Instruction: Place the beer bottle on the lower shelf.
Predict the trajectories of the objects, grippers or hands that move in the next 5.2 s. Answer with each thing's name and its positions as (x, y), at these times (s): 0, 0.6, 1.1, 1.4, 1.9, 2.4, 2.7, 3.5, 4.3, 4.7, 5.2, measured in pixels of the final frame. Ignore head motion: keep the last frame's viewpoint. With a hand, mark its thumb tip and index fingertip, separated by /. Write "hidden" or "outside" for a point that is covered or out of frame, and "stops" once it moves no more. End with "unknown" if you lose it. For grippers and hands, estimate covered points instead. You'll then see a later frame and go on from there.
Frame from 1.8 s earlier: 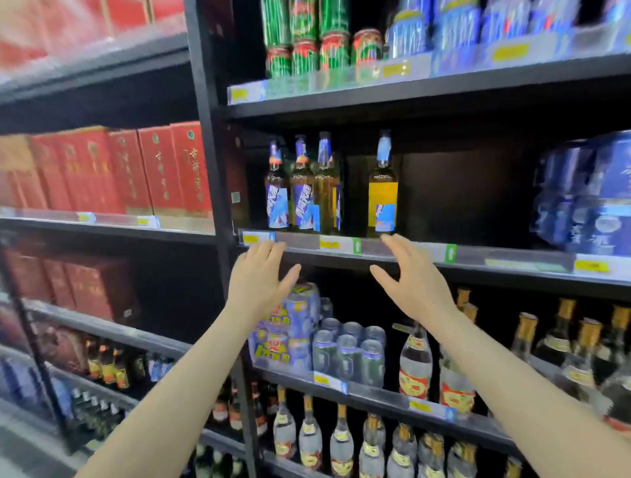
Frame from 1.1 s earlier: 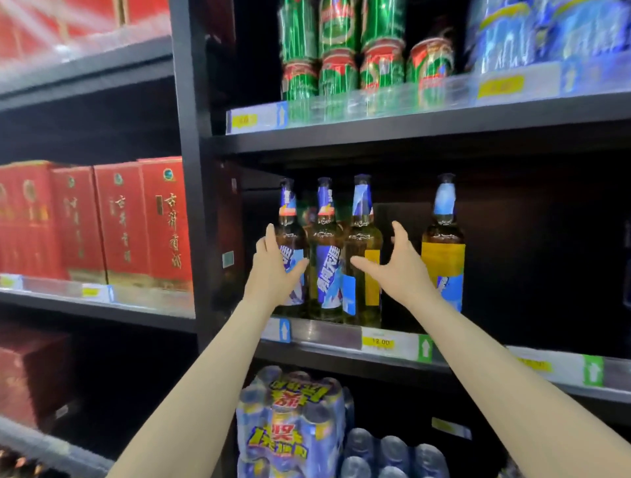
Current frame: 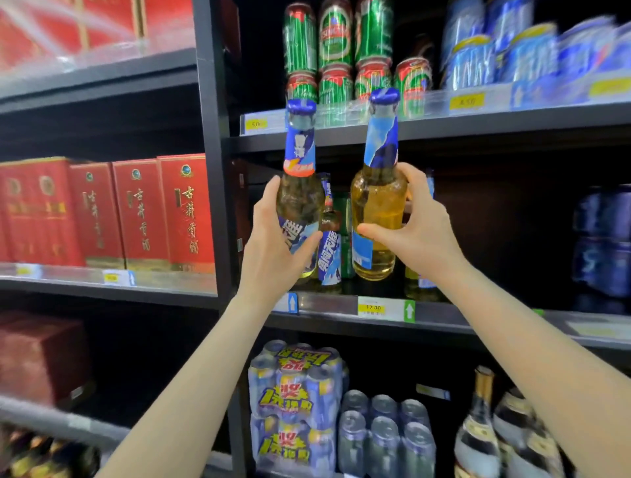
beer bottle with blue label and orange neck band: (300, 197) (201, 471) outside outside outside outside (30, 474) (83, 471) (87, 470) (84, 471) (74, 468)
golden beer bottle with blue and yellow labels: (379, 192) (345, 427) outside outside outside (42, 468) outside (92, 475) (101, 476) stops
left hand: (315, 234)/(273, 181) outside/(177, 441) outside outside outside outside outside/(30, 453) outside/(80, 453) outside/(84, 452) outside/(78, 453) outside/(55, 459)
right hand: (359, 228)/(387, 169) (330, 475)/(349, 393) outside outside outside/(44, 456) outside/(49, 444) outside/(62, 463) outside/(102, 456) outside/(114, 458) outside/(119, 458) outside/(95, 472)

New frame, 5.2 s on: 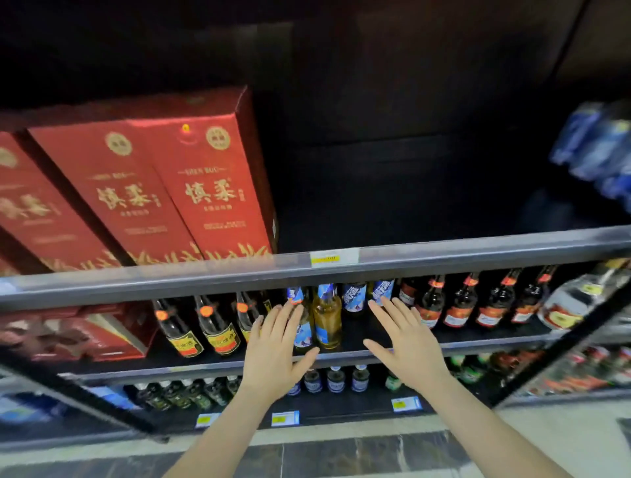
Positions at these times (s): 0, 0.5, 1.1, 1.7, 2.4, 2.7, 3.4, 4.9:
left hand: (315, 345)/(297, 311) (515, 298)/(470, 240) outside outside outside outside unknown
right hand: (366, 335)/(373, 305) outside/(619, 253) outside outside outside outside unknown

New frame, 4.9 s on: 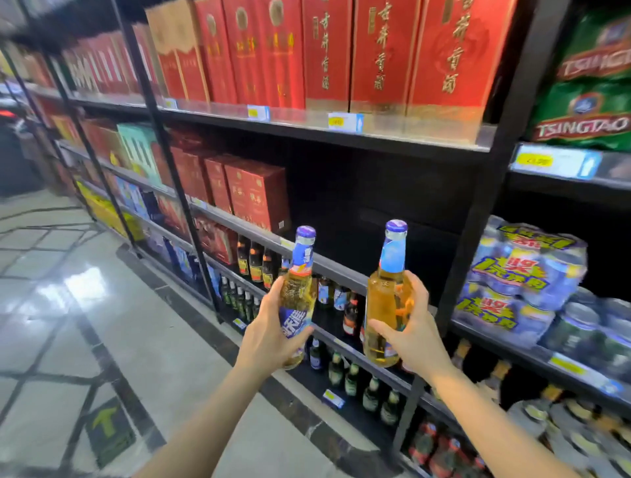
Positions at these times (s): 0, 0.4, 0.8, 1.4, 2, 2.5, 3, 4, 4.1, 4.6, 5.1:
beer bottle with blue label and orange neck band: (297, 301) (249, 270) (251, 241) (268, 248) (294, 291) (305, 295) stops
golden beer bottle with light blue neck label: (388, 298) (312, 266) (299, 250) (295, 259) (311, 300) (322, 300) stops
left hand: (312, 327)/(280, 273) (263, 294)/(239, 252) (258, 264)/(247, 229) (271, 271)/(269, 239) (303, 310)/(291, 286) (315, 308)/(305, 284) (317, 306)/(305, 282) (314, 309)/(309, 288) (311, 307)/(309, 286) (304, 286)/(313, 272) (308, 214)/(319, 195)
right hand: (369, 322)/(405, 269) (298, 287)/(324, 243) (285, 265)/(310, 237) (284, 272)/(304, 249) (305, 310)/(317, 293) (315, 305)/(334, 292) (316, 306)/(336, 294) (315, 307)/(337, 295) (315, 306)/(336, 294) (317, 293)/(331, 286) (319, 220)/(339, 202)

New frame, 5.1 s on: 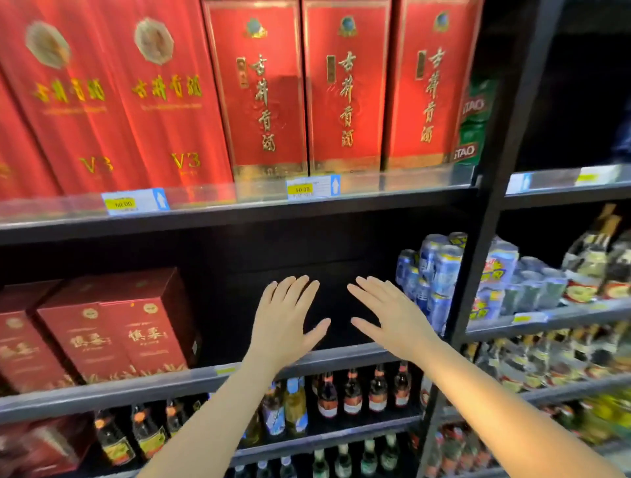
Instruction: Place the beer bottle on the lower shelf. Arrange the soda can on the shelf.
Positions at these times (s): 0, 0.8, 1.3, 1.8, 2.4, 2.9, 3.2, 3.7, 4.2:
left hand: (325, 317)/(313, 286) outside/(618, 219) outside outside outside outside outside outside outside
right hand: (354, 318)/(349, 283) outside outside outside outside outside outside outside outside

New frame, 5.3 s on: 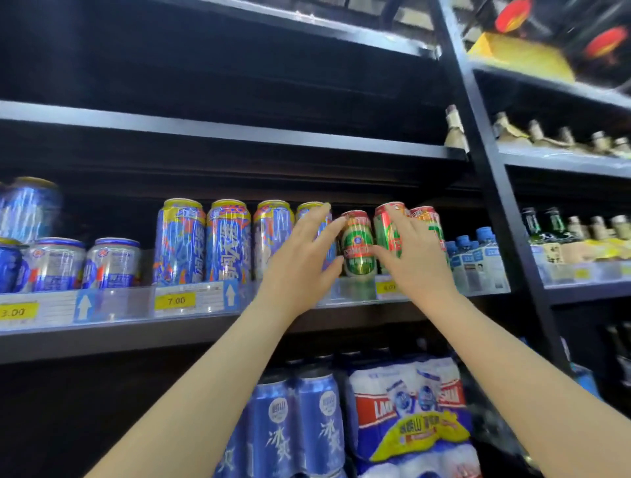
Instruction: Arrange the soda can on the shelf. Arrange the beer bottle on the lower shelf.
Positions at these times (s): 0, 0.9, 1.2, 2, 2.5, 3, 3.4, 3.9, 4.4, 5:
left hand: (338, 254)/(340, 216) (372, 249)/(355, 203) (372, 250)/(352, 208) (286, 253)/(283, 210) (291, 384)/(266, 337) outside unknown
right hand: (374, 241)/(388, 202) (388, 259)/(402, 218) (389, 258)/(403, 221) (313, 262)/(325, 216) (338, 374)/(337, 325) outside unknown

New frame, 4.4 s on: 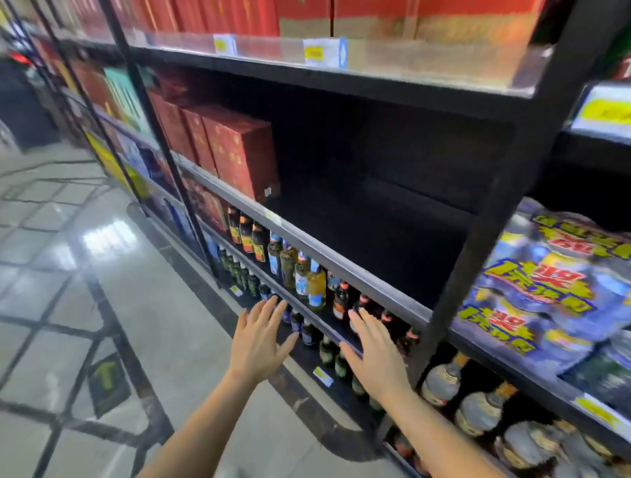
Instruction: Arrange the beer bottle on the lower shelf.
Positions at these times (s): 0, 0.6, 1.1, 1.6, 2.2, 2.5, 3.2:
left hand: (297, 331)/(283, 306) (254, 265)/(260, 254) (286, 290)/(287, 267) (302, 293)/(297, 273) (278, 289)/(276, 274) (275, 268)/(266, 248) (273, 268)/(268, 250)
right hand: (344, 339)/(352, 307) (280, 283)/(302, 270) (297, 289)/(322, 281) (307, 293)/(326, 287) (284, 289)/(299, 279) (273, 269)/(289, 260) (277, 272)/(293, 263)

